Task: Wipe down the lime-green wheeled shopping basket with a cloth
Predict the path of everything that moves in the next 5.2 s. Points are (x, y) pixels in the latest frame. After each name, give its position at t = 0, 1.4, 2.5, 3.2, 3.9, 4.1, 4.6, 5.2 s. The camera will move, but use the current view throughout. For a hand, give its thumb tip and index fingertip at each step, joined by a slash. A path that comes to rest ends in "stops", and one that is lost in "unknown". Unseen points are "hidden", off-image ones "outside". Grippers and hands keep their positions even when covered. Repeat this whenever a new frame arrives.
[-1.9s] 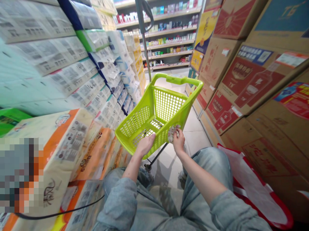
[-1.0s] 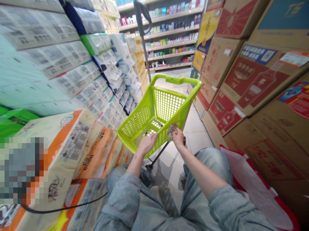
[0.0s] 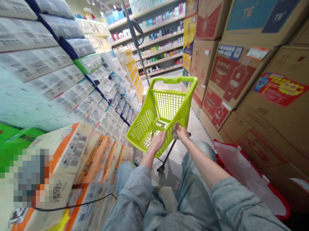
lime-green wheeled shopping basket: (162, 117) (156, 120) (154, 117) (153, 118) (155, 117) (157, 117) (162, 115) (168, 114)
small grey cloth: (175, 131) (165, 141) (164, 142) (161, 138) (163, 138) (163, 140) (166, 137) (168, 141)
left hand: (165, 132)/(165, 136) (155, 141)/(155, 140) (157, 138)/(157, 138) (153, 139)/(154, 141) (157, 139)/(157, 141) (157, 137)/(158, 140) (159, 135)/(159, 140) (157, 134)/(160, 139)
right hand: (177, 129)/(174, 126) (166, 142)/(163, 136) (166, 140)/(163, 136) (160, 140)/(159, 133) (164, 138)/(163, 134) (164, 141)/(162, 137) (167, 136)/(166, 132) (169, 139)/(167, 136)

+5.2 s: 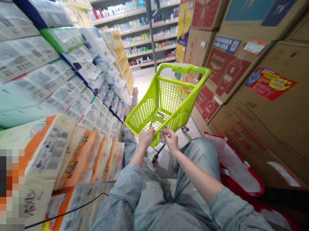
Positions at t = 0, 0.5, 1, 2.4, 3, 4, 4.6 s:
small grey cloth: (164, 135) (161, 137) (161, 137) (158, 144) (156, 145) (162, 139) (174, 111)
left hand: (152, 127)/(155, 133) (154, 126)/(155, 132) (153, 126)/(155, 132) (147, 129)/(150, 130) (148, 129)/(152, 129) (152, 131)/(155, 131) (153, 132)/(153, 139)
right hand: (165, 133)/(163, 130) (163, 135)/(161, 131) (164, 137)/(162, 133) (161, 145)/(158, 141) (158, 144)/(156, 140) (164, 137)/(164, 135) (174, 107)/(175, 107)

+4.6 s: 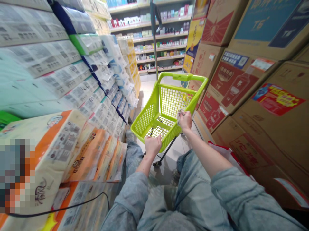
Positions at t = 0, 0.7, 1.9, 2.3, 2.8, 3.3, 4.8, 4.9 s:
lime-green wheeled shopping basket: (166, 114) (166, 114) (161, 112) (158, 111) (155, 110) (154, 110) (158, 108) (157, 107)
small grey cloth: (181, 117) (172, 129) (171, 126) (174, 123) (172, 129) (173, 138) (171, 146) (169, 146)
left hand: (159, 135)/(158, 142) (164, 136)/(162, 141) (159, 133)/(157, 138) (162, 133)/(161, 137) (163, 132)/(161, 137) (166, 133)/(164, 136) stops
right hand: (181, 113)/(183, 113) (172, 126)/(174, 126) (171, 124)/(173, 124) (173, 120)/(175, 121) (172, 126)/(174, 128) (179, 134)/(176, 131) (173, 143)/(172, 140) (170, 145)/(171, 139)

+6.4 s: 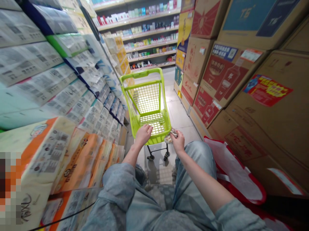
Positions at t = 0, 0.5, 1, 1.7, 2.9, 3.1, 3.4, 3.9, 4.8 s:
small grey cloth: (170, 136) (166, 139) (163, 143) (162, 136) (174, 131) (171, 133) (167, 133) (171, 135) (168, 142)
left hand: (152, 126)/(153, 129) (149, 134)/(148, 139) (154, 134)/(151, 139) (153, 134)/(151, 139) (157, 133)/(153, 139) (155, 133)/(153, 139) (156, 135)/(153, 139) (156, 137)/(153, 142) (158, 137)/(156, 141)
right hand: (171, 133)/(172, 131) (167, 136)/(166, 134) (165, 141)/(164, 135) (163, 137)/(158, 131) (174, 130)/(171, 126) (171, 132)/(166, 128) (167, 136)/(162, 131) (172, 133)/(168, 129) (170, 139)/(168, 135)

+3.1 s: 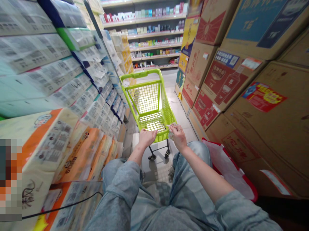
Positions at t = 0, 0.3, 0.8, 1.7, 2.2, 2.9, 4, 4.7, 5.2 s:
small grey cloth: (172, 132) (168, 132) (172, 134) (168, 140) (169, 140) (170, 143) (162, 145) (175, 135) (163, 136)
right hand: (172, 131)/(168, 127) (168, 134)/(164, 129) (173, 132)/(169, 127) (171, 137)/(169, 134) (171, 137)/(169, 135) (172, 138)/(171, 137) (165, 141)/(162, 139) (179, 132)/(179, 127) (164, 137)/(159, 132)

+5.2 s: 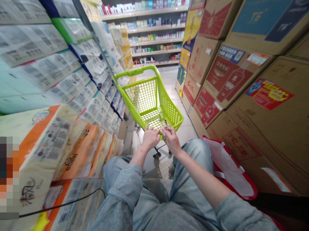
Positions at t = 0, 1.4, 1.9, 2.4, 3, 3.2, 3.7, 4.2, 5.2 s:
lime-green wheeled shopping basket: (150, 105) (149, 106) (149, 106) (148, 107) (148, 105) (148, 105) (148, 106) (144, 109) (138, 112)
small grey cloth: (164, 133) (171, 128) (165, 129) (166, 128) (168, 125) (168, 125) (166, 127) (173, 125) (176, 128)
left hand: (158, 134)/(159, 137) (162, 140)/(165, 125) (162, 141)/(163, 124) (156, 130)/(155, 129) (161, 131)/(157, 128) (161, 132)/(157, 128) (161, 131)/(157, 129) (166, 133)/(163, 131) (168, 133)/(164, 132)
right hand: (165, 134)/(160, 129) (171, 125)/(171, 126) (165, 128)/(166, 130) (166, 125)/(167, 131) (169, 120)/(169, 126) (169, 120)/(167, 126) (167, 123)/(167, 128) (173, 121)/(174, 125) (176, 130)/(175, 126)

